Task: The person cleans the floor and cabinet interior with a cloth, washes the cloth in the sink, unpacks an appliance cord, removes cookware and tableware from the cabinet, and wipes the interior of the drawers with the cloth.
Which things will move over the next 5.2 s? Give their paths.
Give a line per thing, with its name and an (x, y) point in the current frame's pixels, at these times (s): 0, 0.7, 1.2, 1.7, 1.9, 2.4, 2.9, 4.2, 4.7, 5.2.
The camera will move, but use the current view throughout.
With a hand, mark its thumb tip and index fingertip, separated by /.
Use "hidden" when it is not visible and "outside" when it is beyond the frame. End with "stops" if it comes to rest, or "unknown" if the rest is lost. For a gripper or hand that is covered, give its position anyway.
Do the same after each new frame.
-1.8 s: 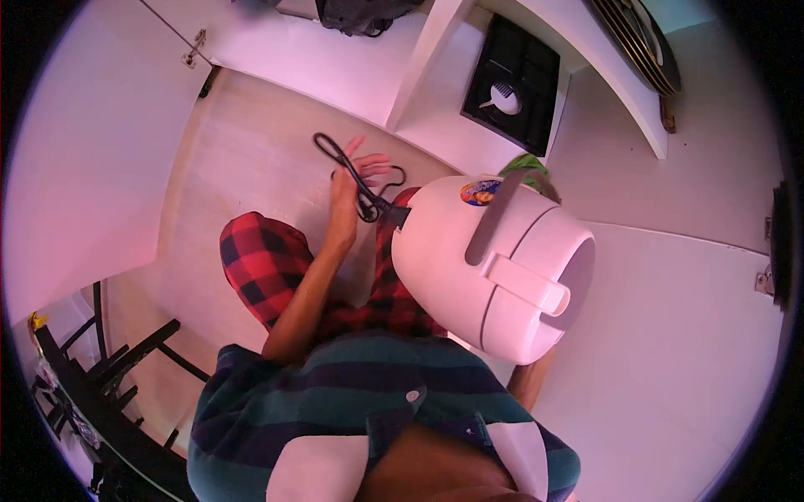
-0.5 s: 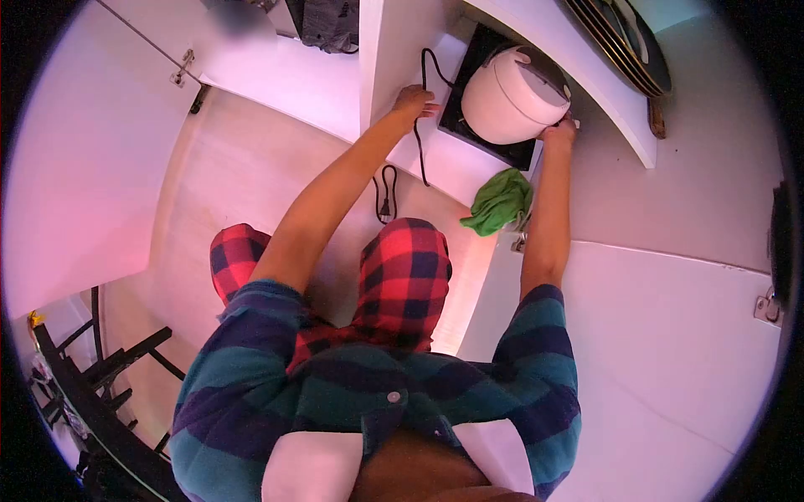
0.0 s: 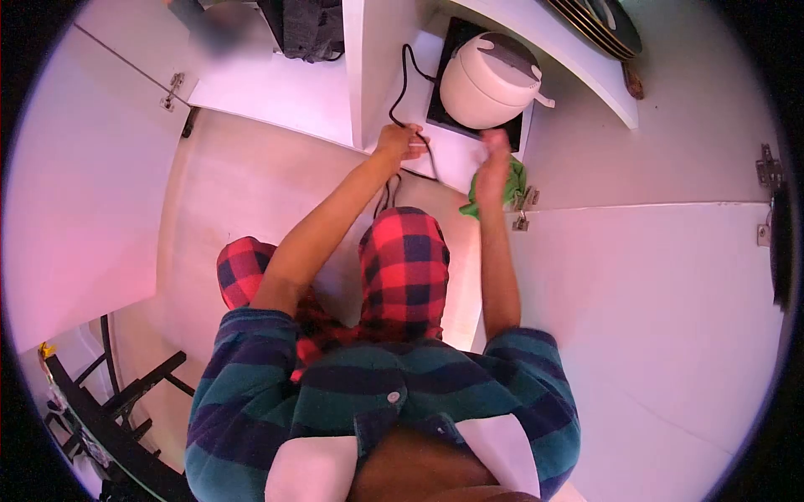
black power cord: (408, 129) (444, 97) (423, 116) (484, 90) (469, 77) (407, 131) stops
stack of gold-rimmed black plates with utensils: (597, 25) (597, 25) (597, 25) (597, 25) (597, 25) (597, 25) outside outside outside (548, 41)
left hand: (418, 124)/(421, 128) (464, 50)/(455, 43) (498, 66)/(475, 53) (459, 27)/(466, 28) (449, 10)/(462, 8) (473, 48)/(473, 77) outside outside outside (486, 5)/outside
right hand: (500, 140)/(492, 133) (551, 97)/(557, 98) (532, 81)/(541, 71) (432, 153)/(444, 135) (472, 145)/(471, 139) (649, 53)/(651, 60) (624, 35)/(627, 42) (605, 8)/(611, 18) outside (604, 39)/(606, 43)

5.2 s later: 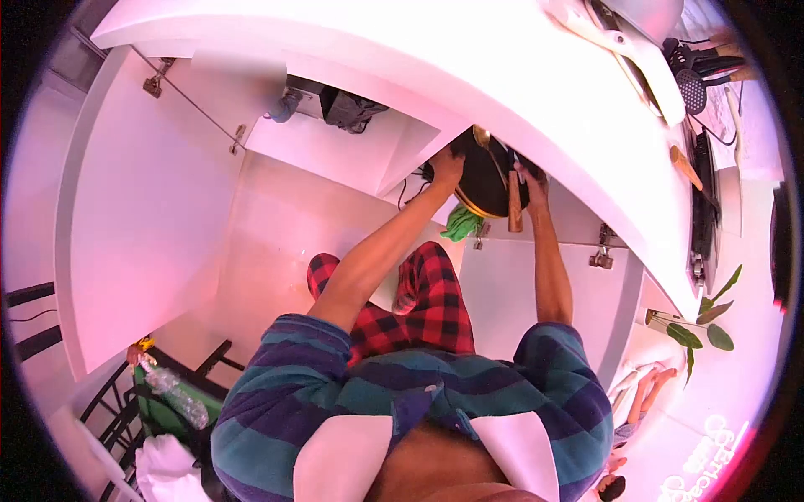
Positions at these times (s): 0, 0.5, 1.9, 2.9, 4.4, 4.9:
stack of gold-rimmed black plates with utensils: (487, 173) (506, 262) (694, 296) (686, 252) stops
white drawer: hidden hidden (675, 361) (677, 329) (660, 358) (660, 340)
white two-handled pot: hidden hidden hidden hidden (652, 307) (621, 294)
glass pot lid: hidden hidden hidden hidden (653, 301) (621, 290)
white cabinet door: (572, 301) (572, 301) (572, 301) (578, 306) (577, 333) (577, 333)
left hand: (462, 158)/(445, 131) (452, 279)/(425, 243) (669, 286)/(666, 257) (606, 392)/(633, 369) (602, 401)/(612, 393) (629, 360)/(626, 351)
right hand: (520, 165)/(527, 157) (533, 264)/(546, 243) (703, 292)/(698, 274) (655, 318)/(676, 301) (640, 333)/(638, 327) (616, 297)/(606, 299)

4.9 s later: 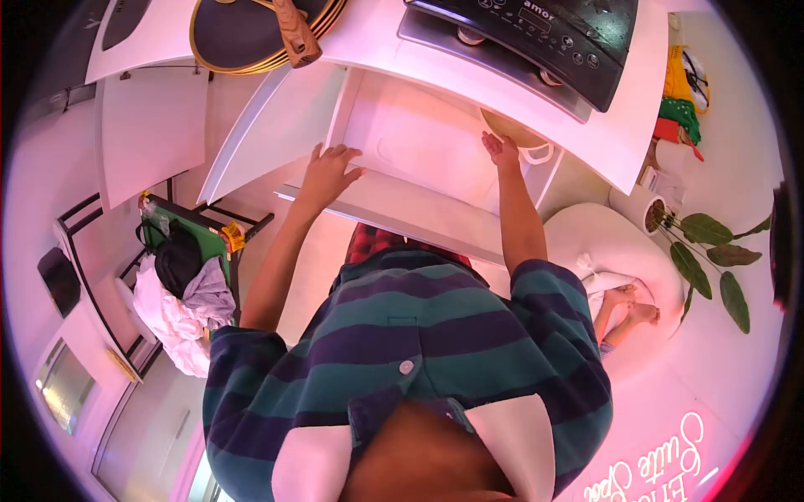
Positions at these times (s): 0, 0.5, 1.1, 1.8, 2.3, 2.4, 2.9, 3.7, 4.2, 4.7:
white drawer: (427, 153) (397, 166) stops
white two-handled pot: (518, 132) (488, 138) (458, 168) hidden hidden hidden (471, 169) (310, 294) (308, 322) (230, 307)
glass pot lid: (515, 125) (484, 133) (456, 170) hidden hidden hidden hidden hidden hidden hidden
left hand: (361, 170)/(355, 156) (400, 172)/(402, 154) (450, 187)/(469, 165) unknown
right hand: (504, 132)/(495, 136) (498, 173)/(494, 172) (491, 217)/(484, 218) unknown

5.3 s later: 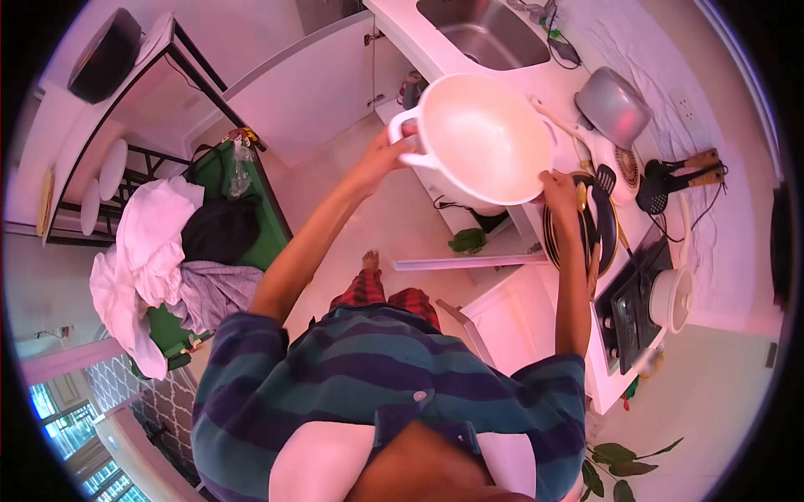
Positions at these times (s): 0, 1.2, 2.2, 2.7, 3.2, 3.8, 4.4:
green cloth: (467, 240) (467, 240) (370, 306) (410, 197) (522, 111) (496, 86) (465, 100)
white two-handled pot: (484, 139) (526, 104) stops
white cabinet door: (467, 262) (452, 237) (463, 277) (463, 277) (463, 277) hidden hidden
left hand: (414, 145)/(418, 133) (448, 60)/(448, 55) (448, 79)/(456, 70) (485, 26)/(490, 28) (525, 12)/(527, 14) (524, 4)/(527, 12) (491, 41)/(490, 37)
right hand: (542, 172)/(534, 176) (456, 258)/(495, 255) (386, 295)/(387, 292) (421, 131)/(427, 124) outside (502, 17)/(503, 18) (551, 23)/(564, 29)

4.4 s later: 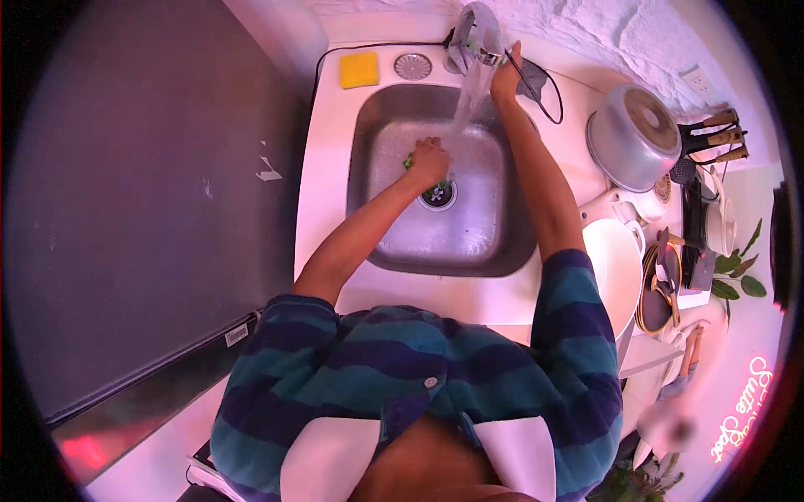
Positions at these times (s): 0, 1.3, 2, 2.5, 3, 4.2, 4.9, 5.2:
green cloth: (427, 176) (411, 181) (406, 184) (415, 168) (434, 166) (481, 165) (435, 152) (444, 168)
left hand: (450, 164)/(437, 153) (396, 163)/(391, 172) (418, 184)/(406, 179) (423, 145)/(417, 150) (408, 153)/(416, 160) (459, 139)/(461, 142) (420, 161)/(416, 158) (455, 146)/(455, 140)
right hand: (484, 56)/(502, 48) (455, 195)/(457, 189) (484, 65)/(503, 55) (433, 155)/(420, 158) (453, 160)/(476, 155) (446, 136)/(445, 145) (460, 128)/(460, 122) (443, 137)/(432, 132)

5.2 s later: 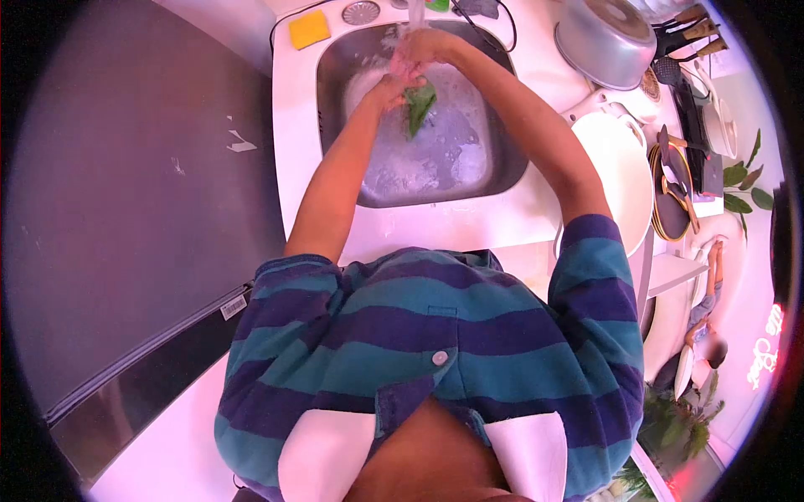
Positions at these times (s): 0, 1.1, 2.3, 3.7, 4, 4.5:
green cloth: (418, 103) (401, 80) (405, 85) hidden (286, 63) (675, 312)
left hand: (419, 72)/(420, 69) (394, 20)/outside (420, 73)/(423, 63) (445, 103)/(418, 121) (351, 45)/(330, 51) (689, 317)/(680, 278)
right hand: (404, 67)/(392, 65) (402, 72)/(407, 68) (423, 58)/(398, 61) (372, 168)/(385, 161) (424, 192)/(416, 166) (671, 320)/(674, 305)

